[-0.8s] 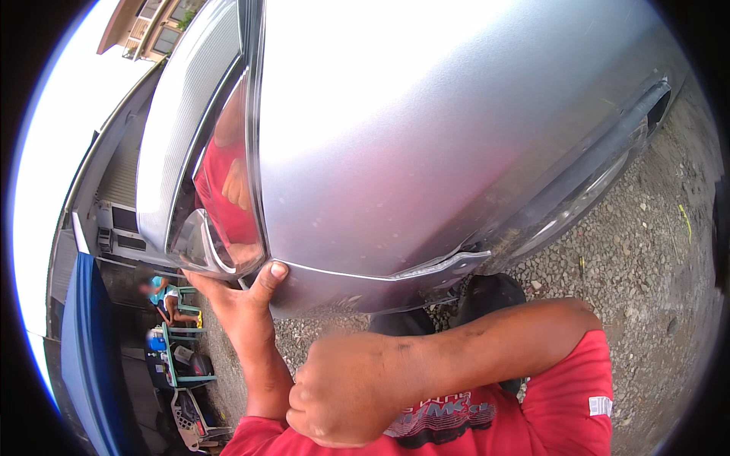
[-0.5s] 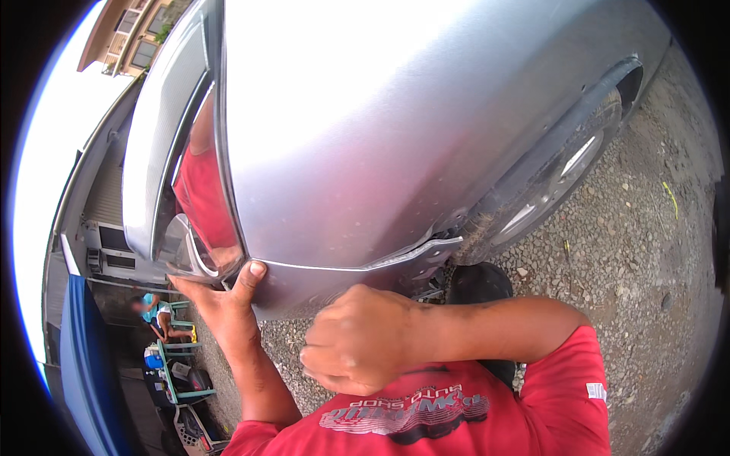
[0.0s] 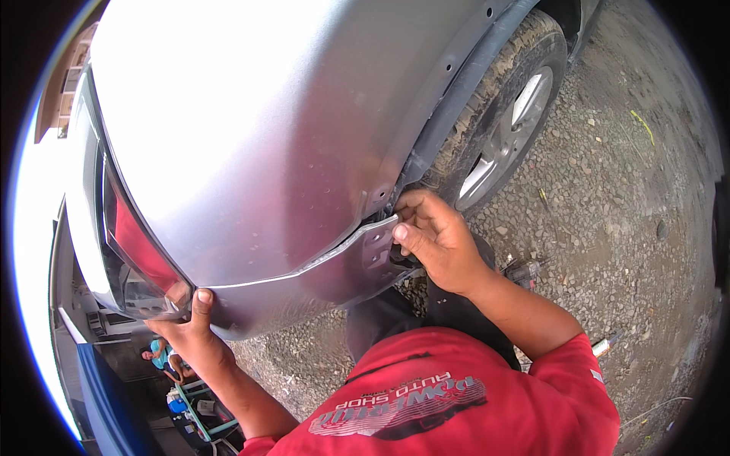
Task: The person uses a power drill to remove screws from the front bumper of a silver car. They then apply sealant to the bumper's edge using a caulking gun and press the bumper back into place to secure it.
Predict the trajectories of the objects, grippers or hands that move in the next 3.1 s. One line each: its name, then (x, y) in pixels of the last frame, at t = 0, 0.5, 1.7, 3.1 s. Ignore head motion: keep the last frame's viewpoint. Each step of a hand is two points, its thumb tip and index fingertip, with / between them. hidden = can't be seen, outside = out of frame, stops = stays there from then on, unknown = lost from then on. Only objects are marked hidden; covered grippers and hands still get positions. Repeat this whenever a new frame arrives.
silver front bumper: (308, 291) (308, 287) (287, 289) (303, 296)
left hand: (198, 289)/(151, 282) (174, 293)/(157, 289) (149, 308)/(144, 293) (165, 305)/(148, 295)
right hand: (394, 225)/(392, 214) (375, 206)/(390, 215) (386, 296)/(381, 259) (389, 284)/(401, 254)

